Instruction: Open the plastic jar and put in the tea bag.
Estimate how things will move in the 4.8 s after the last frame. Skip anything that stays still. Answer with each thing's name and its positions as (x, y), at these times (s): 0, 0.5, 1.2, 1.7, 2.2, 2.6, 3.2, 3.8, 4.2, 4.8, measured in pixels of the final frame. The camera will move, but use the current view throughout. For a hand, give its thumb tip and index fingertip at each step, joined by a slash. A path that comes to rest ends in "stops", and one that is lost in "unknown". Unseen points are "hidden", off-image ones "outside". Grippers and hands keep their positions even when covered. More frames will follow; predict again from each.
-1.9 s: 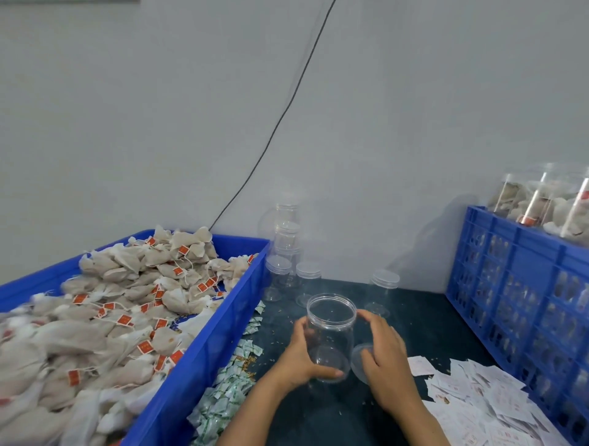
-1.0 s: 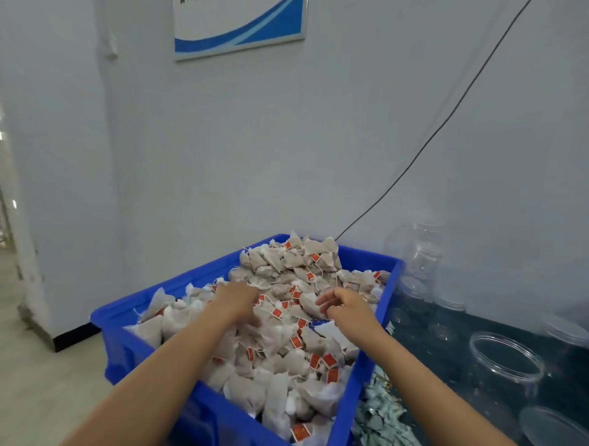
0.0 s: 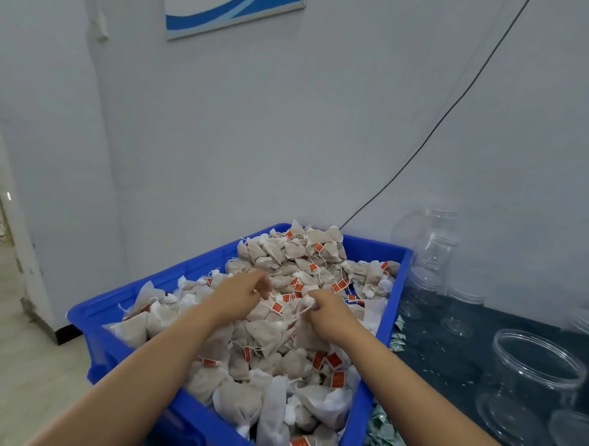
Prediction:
bunch of tea bags: (308, 322) (307, 327) (294, 308) (324, 293) (283, 376) (291, 378) (318, 308) (329, 295) (376, 275) outside
tea bag with red tag: hidden hidden hidden hidden hidden hidden (303, 403) (309, 407) (299, 326) (507, 284)
left hand: (261, 291)/(274, 287) (272, 351)/(276, 316) (291, 311)/(289, 288) (311, 375)/(312, 332) (268, 319)/(272, 316) (276, 325)/(280, 312) (272, 304)/(291, 311) (300, 419)/(322, 396) (314, 323)/(314, 331) (514, 272)/(506, 279)
right hand: (309, 311)/(303, 314) (293, 311)/(298, 321) (279, 289)/(280, 296) (323, 274)/(323, 294) (275, 410)/(251, 385) (301, 409)/(282, 373) (313, 314)/(313, 303) (327, 293)/(323, 286) (375, 274)/(369, 269) outside

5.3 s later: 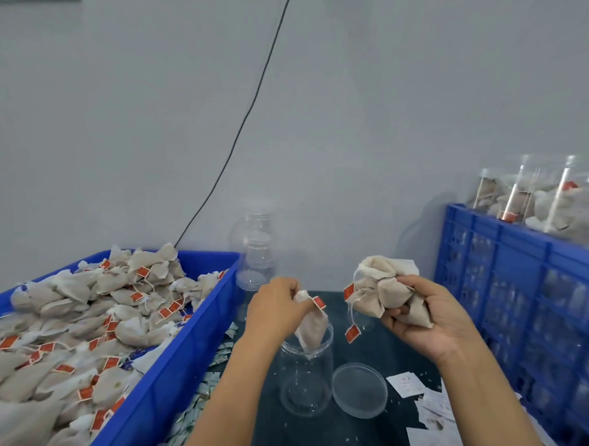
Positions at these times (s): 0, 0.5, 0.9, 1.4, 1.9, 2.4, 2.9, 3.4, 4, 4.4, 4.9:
bunch of tea bags: (387, 291) (370, 293) (350, 294) (375, 301) (366, 308) (357, 304) (363, 301) (364, 299) (348, 308) (370, 303) (369, 301)
tea bag with red tag: (310, 324) (308, 393) stops
tea bag with red tag: hidden (366, 269) (327, 270) (302, 320) (301, 377) stops
tea bag with red tag: hidden hidden hidden hidden (338, 297) (294, 308) (312, 334) (307, 361) stops
tea bag with red tag: hidden hidden hidden hidden hidden (330, 306) (337, 299) (339, 298) (318, 312) (303, 308) (312, 331)
left hand: (313, 298)/(304, 304) (310, 280)/(320, 267) (323, 265)/(324, 256) (312, 309)/(309, 294) (344, 291)/(351, 281) (291, 276)/(289, 283) (323, 311)/(314, 312) (302, 327)/(326, 338) (330, 296)/(330, 288) (297, 297)/(299, 294) (316, 324)/(306, 315)
right hand: (389, 284)/(382, 274) (369, 285)/(358, 277) (346, 286)/(335, 283) (371, 279)/(376, 280) (359, 291)/(352, 282) (359, 288)/(360, 282) (364, 283)/(371, 281) (366, 284)/(375, 283) (338, 298)/(334, 282) (358, 286)/(358, 280) (359, 286)/(359, 278)

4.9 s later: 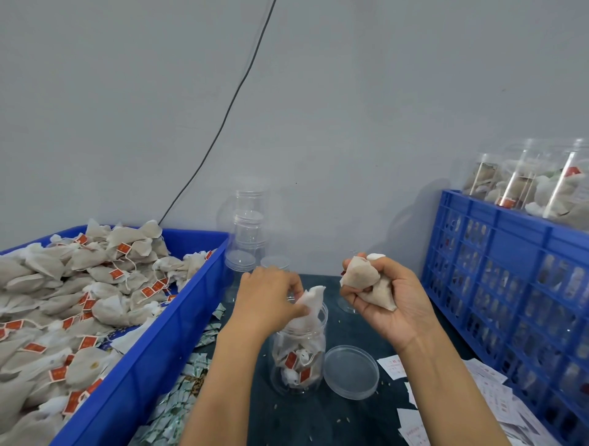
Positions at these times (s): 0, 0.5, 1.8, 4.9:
bunch of tea bags: (368, 280) (366, 284) (363, 294) hidden
tea bag with red tag: (306, 311) (300, 316) (298, 351) hidden
left hand: (310, 305)/(300, 295) (304, 308)/(302, 290) (299, 287)/(300, 291) (320, 372)/(283, 328)
right hand: (358, 265)/(358, 257) (353, 265)/(358, 262) (343, 270)/(339, 266) (267, 267)/(266, 266)

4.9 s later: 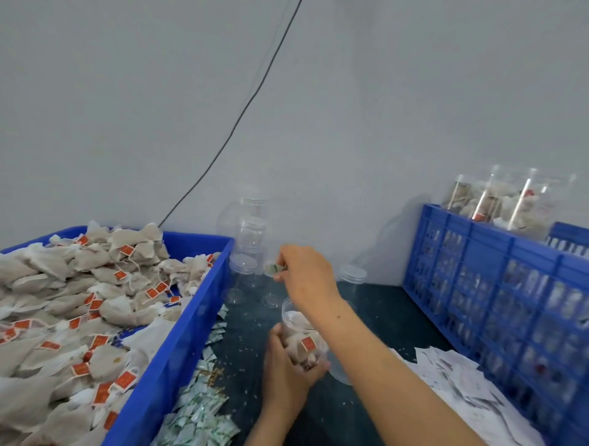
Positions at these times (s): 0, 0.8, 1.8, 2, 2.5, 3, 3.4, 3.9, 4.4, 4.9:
clear plastic jar: (303, 337) (309, 335) (309, 334) (309, 333) (308, 334) (316, 334) (304, 328) (313, 330) (318, 336) (302, 323)
clear round jar lid: (340, 370) (340, 370) (340, 370) (340, 370) (340, 370) (340, 370) (340, 370) (352, 355) (336, 307) (334, 290)
small green-white sachet: (272, 269) (311, 322) (312, 323) (312, 323) (311, 323) (310, 321) (309, 319) hidden hidden hidden
white paper label: hidden (410, 368) (400, 356) (400, 347) (408, 341) (321, 327) (314, 342) (321, 345) (331, 347) (321, 326)
left hand: (325, 363)/(290, 325) (332, 367)/(291, 325) (331, 369)/(292, 326) (331, 369)/(292, 327) (332, 368)/(292, 327) (341, 368)/(298, 322) (329, 364)/(287, 319) (330, 365)/(292, 316) (332, 370)/(302, 311) (317, 330)/(298, 313)
right hand: (282, 268)/(280, 267) (385, 355)/(384, 338) (391, 355)/(407, 351) (397, 343)/(414, 348) (401, 338)/(416, 335) (310, 319)/(315, 314) (340, 280)/(342, 266) (345, 381)/(341, 311) (314, 317)/(310, 281) (333, 285)/(316, 255)

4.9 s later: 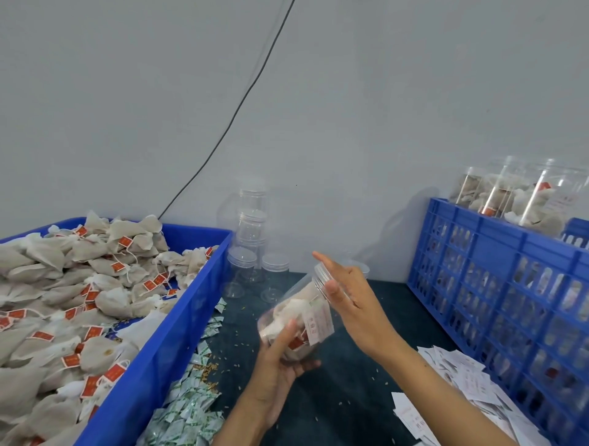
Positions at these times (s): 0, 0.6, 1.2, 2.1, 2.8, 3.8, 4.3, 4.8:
clear plastic jar: (297, 319) (297, 322) (296, 325) (296, 313) (479, 206) (580, 218) outside outside
clear round jar lid: (329, 285) (331, 297) (311, 295) (320, 276) (510, 153) outside outside outside
white paper label: (318, 322) (304, 323) (291, 325) (299, 318) (510, 191) outside hidden hidden
right hand: (329, 279)/(313, 248) (323, 294)/(297, 277) (299, 292)/(283, 272) (303, 277)/(303, 255) (501, 192)/(527, 176) outside outside (344, 219)/(346, 215)

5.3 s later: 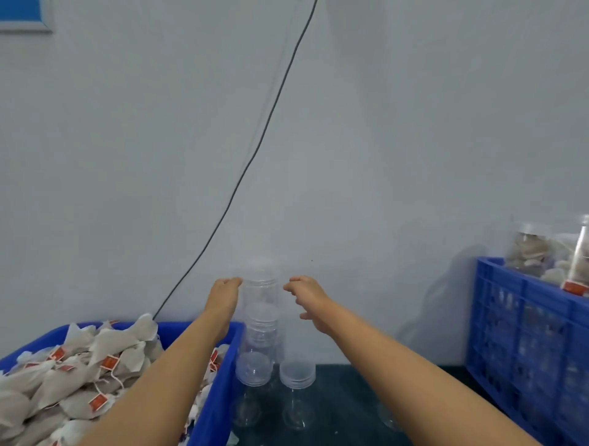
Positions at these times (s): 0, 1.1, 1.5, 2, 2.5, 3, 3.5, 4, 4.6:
clear plastic jar: (260, 296) (375, 342) outside outside outside outside outside outside outside
clear round jar lid: (260, 275) (390, 306) (452, 436) outside outside outside outside outside outside
left hand: (239, 279)/(234, 280) (404, 363)/(335, 291) outside/(412, 426) outside outside outside outside outside outside
right hand: (287, 288)/(292, 286) (362, 309)/(398, 271) (405, 428)/(406, 375) outside outside outside/(358, 416) outside outside outside

